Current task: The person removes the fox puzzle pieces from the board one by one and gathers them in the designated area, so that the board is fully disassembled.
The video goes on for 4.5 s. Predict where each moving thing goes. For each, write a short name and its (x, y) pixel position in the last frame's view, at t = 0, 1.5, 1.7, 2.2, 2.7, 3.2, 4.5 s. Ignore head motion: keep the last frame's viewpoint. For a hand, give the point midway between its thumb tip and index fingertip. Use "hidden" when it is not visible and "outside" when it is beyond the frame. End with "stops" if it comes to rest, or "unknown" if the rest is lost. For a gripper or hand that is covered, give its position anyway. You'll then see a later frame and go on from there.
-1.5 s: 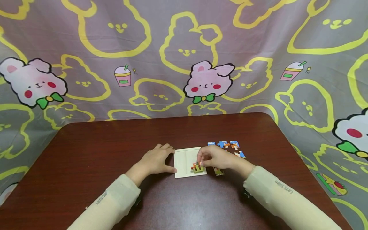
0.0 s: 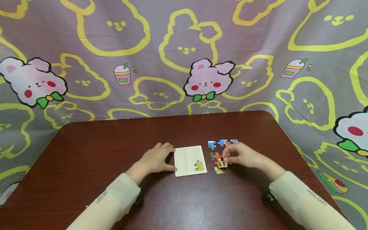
green puzzle piece with fox legs: (221, 164) (231, 167) stops
right hand: (225, 161) (230, 160) (221, 159) (202, 163) (200, 164) (200, 163) (201, 160)

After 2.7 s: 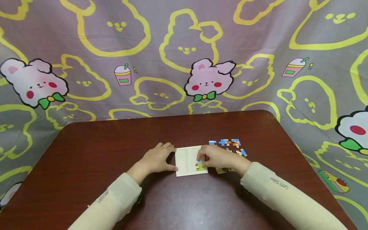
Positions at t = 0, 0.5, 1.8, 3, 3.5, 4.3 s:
green and blue corner puzzle piece: (200, 166) (200, 166) (203, 164) (223, 158) (231, 158) (244, 163)
right hand: (201, 164) (201, 163) (202, 160) (222, 154) (231, 154) (243, 158)

